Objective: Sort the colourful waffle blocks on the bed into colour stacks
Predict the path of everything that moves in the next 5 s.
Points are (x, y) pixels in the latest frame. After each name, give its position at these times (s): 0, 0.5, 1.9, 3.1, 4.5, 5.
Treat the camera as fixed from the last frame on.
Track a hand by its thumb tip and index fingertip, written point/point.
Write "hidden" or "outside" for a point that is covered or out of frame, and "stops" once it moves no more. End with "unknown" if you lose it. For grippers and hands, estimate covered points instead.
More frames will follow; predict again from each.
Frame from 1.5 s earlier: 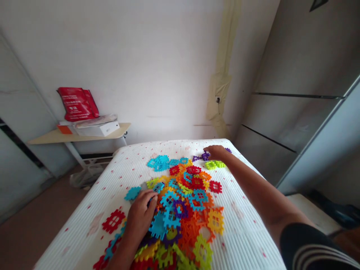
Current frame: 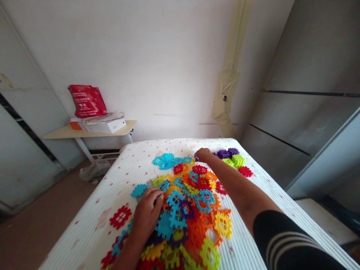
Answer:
pile of mixed waffle blocks: (180, 218) (180, 218) (174, 231) (168, 226) (167, 232) (172, 238)
red square waffle block: (221, 188) (221, 188) (221, 188) (221, 188) (221, 188) (212, 201)
left hand: (162, 195)/(165, 194) (163, 195)/(165, 194) (149, 188)/(155, 185) (112, 199)/(115, 195) (116, 197)/(123, 193) (96, 221)/(104, 215)
right hand: (199, 160)/(195, 159) (200, 158)/(196, 157) (207, 194)/(200, 188) (200, 174)/(201, 168) (235, 194)/(229, 192) (213, 215)/(212, 200)

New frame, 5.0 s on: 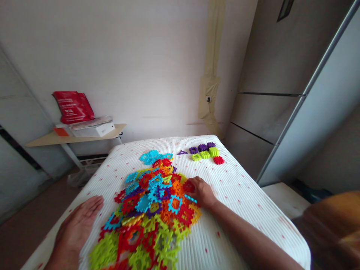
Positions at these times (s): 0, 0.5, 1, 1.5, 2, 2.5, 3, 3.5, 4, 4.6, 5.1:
red square waffle block: (190, 186) (203, 174) (209, 168) (207, 164) (207, 164) (207, 164) (207, 164) (207, 164) (207, 164) hidden hidden
red square waffle block: hidden hidden hidden hidden hidden (176, 174) (178, 172) (206, 168) (206, 181) (209, 162) (208, 163)
right hand: (187, 194)/(188, 183) (203, 179)/(203, 170) (210, 171)/(210, 172) (208, 167)/(209, 168) (195, 172)/(193, 170) (178, 177)/(173, 171) (182, 170)/(179, 167) (208, 170)/(203, 170) (216, 182)/(211, 177) (210, 165)/(211, 162) (207, 166)/(211, 165)

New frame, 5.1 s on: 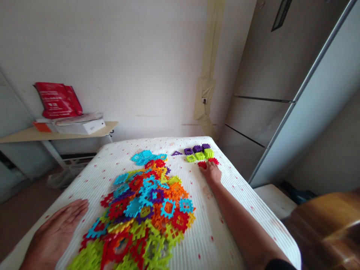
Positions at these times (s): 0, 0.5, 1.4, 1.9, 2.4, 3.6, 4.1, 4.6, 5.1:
red open-centre waffle block: hidden (136, 184) (136, 184) (136, 180) (135, 178) (177, 171) (195, 168) stops
left hand: (75, 211)/(76, 205) (74, 209)/(77, 204) (111, 193)/(114, 190) (138, 186)/(135, 190) (135, 181)/(132, 188) (174, 171)/(170, 173) (88, 190)/(86, 189) (94, 196)/(95, 196) (149, 170)/(148, 172)
right hand: (202, 167)/(206, 167) (201, 167)/(205, 166) (193, 174)/(192, 173) (192, 175)/(192, 179) (192, 175)/(192, 179) (176, 178)/(179, 167) (195, 172)/(196, 172) (194, 171)/(194, 172) (194, 169)/(194, 173)

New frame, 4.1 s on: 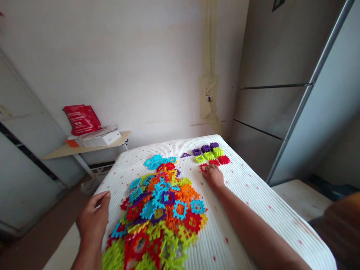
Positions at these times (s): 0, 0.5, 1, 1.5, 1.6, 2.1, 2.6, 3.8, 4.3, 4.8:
red open-centre waffle block: hidden hidden (156, 175) (159, 172) (160, 170) (170, 168) (181, 175) (203, 167) stops
left hand: (108, 195)/(107, 194) (114, 201)/(115, 200) (159, 174)/(159, 176) (156, 171)/(157, 173) (155, 170)/(156, 171) (172, 172)/(170, 167) (181, 173)/(176, 172) (116, 189)/(116, 189) (166, 165)/(165, 164) (171, 165)/(168, 162)
right hand: (205, 172)/(206, 172) (204, 172)/(204, 173) (203, 170)/(204, 174) (206, 168)/(205, 172) (205, 168)/(204, 172) (184, 180)/(182, 173) (184, 181)/(184, 172) (203, 170)/(205, 170) (196, 175)/(199, 180) (197, 175)/(198, 180)

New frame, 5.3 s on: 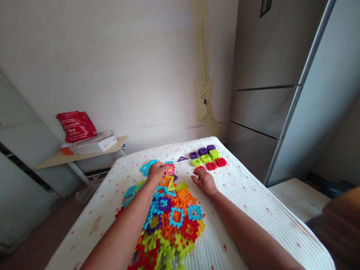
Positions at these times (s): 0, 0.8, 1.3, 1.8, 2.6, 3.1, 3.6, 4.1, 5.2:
red square waffle block: (169, 169) (204, 160) (211, 165) stops
red square waffle block: hidden hidden (156, 176) (156, 176) (158, 175) (157, 175) (156, 173) (153, 170) (178, 175)
right hand: (193, 176)/(193, 176) (204, 167)/(206, 162) (210, 167)/(213, 168) (210, 167)/(212, 167) (198, 175)/(201, 179) (198, 175)/(201, 179) (199, 175)/(201, 179) (199, 175)/(201, 179) (181, 183)/(183, 174)

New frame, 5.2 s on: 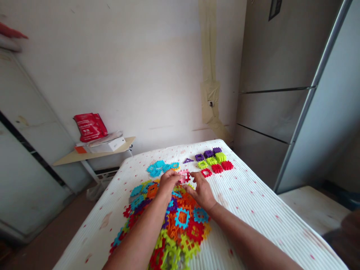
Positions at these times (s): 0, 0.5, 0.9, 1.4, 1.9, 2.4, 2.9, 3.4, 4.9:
red square waffle block: (184, 176) (192, 173) (217, 167) stops
lime green waffle block: (187, 189) (187, 189) (187, 189) (187, 189) (187, 189) (187, 188) (195, 177) (197, 185) (220, 153)
left hand: (182, 176)/(178, 178) (188, 175)/(184, 176) (129, 188)/(126, 187) (117, 212)/(115, 212) stops
right hand: (187, 185)/(189, 176) (194, 178)/(194, 170) (217, 169)/(219, 167) (216, 170)/(219, 170) (195, 185)/(197, 188) (196, 187)/(195, 188) (200, 176)/(200, 178) (203, 186)/(202, 184) (220, 154)/(223, 152)

